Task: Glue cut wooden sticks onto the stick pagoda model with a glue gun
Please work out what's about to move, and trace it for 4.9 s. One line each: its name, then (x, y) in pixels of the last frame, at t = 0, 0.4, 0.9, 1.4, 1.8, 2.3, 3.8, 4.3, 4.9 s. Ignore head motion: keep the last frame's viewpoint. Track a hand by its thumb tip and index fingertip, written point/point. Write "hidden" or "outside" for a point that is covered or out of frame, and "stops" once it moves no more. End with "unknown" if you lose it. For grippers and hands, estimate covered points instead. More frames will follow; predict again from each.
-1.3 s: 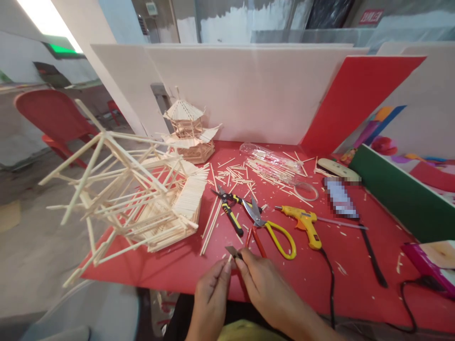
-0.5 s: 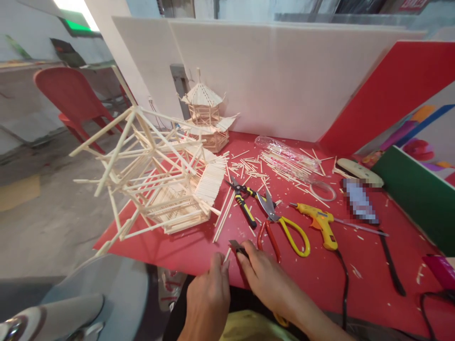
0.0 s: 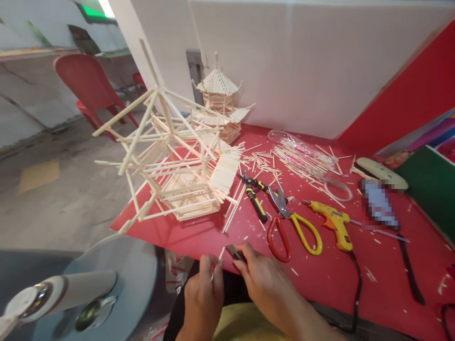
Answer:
yellow and black utility knife: (237, 255) (235, 233) (252, 230) (245, 232) stops
short wooden stick: (219, 260) (220, 240) (235, 232) stops
left hand: (219, 264)/(219, 265) (218, 249)/(217, 254) (227, 237)/(228, 244) (229, 244)/(233, 238) (228, 245)/(233, 238) (224, 246)/(234, 236) (226, 240)/(235, 238) stops
right hand: (241, 260)/(235, 255) (237, 240)/(231, 236) (255, 232)/(251, 230) (250, 237)/(244, 236) (249, 237)/(245, 238) (251, 238)/(244, 236) (252, 243)/(241, 227) (254, 241)/(241, 226) (257, 242)/(243, 227)

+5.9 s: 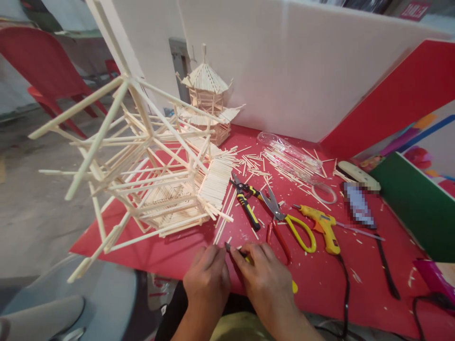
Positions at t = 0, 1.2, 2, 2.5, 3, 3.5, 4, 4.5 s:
yellow and black utility knife: (243, 255) (243, 257) (243, 259) (250, 250) (241, 243) (236, 256) (240, 257) (241, 254)
right hand: (244, 260)/(231, 248) (242, 265)/(228, 247) (246, 266)/(229, 248) (246, 263)/(236, 242) (248, 260)/(240, 237) (244, 268)/(231, 248) (251, 270)/(231, 248) (251, 267)/(232, 246)

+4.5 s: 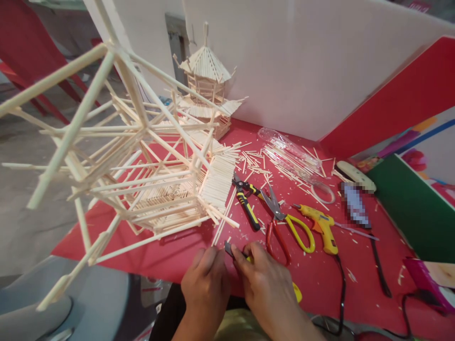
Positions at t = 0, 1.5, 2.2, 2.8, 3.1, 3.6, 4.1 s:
yellow and black utility knife: (242, 256) (239, 257) (237, 254) (242, 253) (234, 253) stops

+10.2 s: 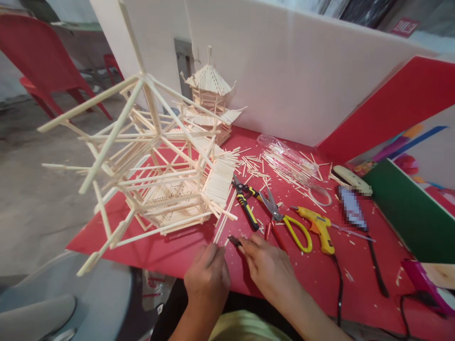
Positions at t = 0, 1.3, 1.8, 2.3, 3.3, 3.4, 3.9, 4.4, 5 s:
yellow and black utility knife: (237, 243) (234, 243) (235, 250) (233, 248) (229, 246) (235, 244) (235, 243) (235, 242) (251, 263)
right hand: (245, 248)/(238, 243) (244, 249)/(237, 244) (246, 254)/(238, 248) (241, 253)/(234, 247) (238, 255)/(232, 253) (240, 250)/(235, 247) (243, 248)/(236, 245) (245, 244)/(238, 243) (241, 242)/(236, 247)

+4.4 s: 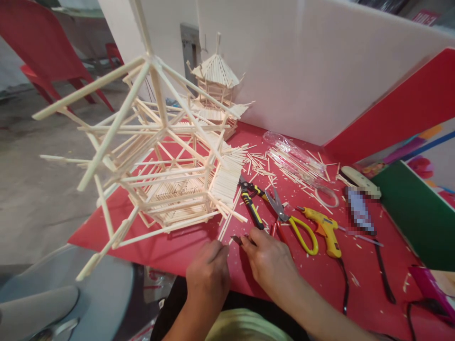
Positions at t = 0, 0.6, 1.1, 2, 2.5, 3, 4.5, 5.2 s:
yellow and black utility knife: (239, 242) (256, 263) (236, 249) (233, 251) (234, 248) (233, 249) (261, 266) (273, 261)
left hand: (222, 254)/(231, 255) (222, 253)/(231, 253) (222, 252)/(231, 251) (223, 252)/(232, 256) (223, 252)/(232, 254) (224, 252)/(231, 256) (236, 252)/(234, 248) (279, 265)/(265, 263)
right hand: (249, 244)/(242, 242) (246, 242)/(240, 247) (244, 252)/(239, 251) (243, 256)/(235, 254) (243, 258)/(236, 255) (240, 261)/(234, 262) (261, 274)/(256, 252) (285, 274)/(268, 250)

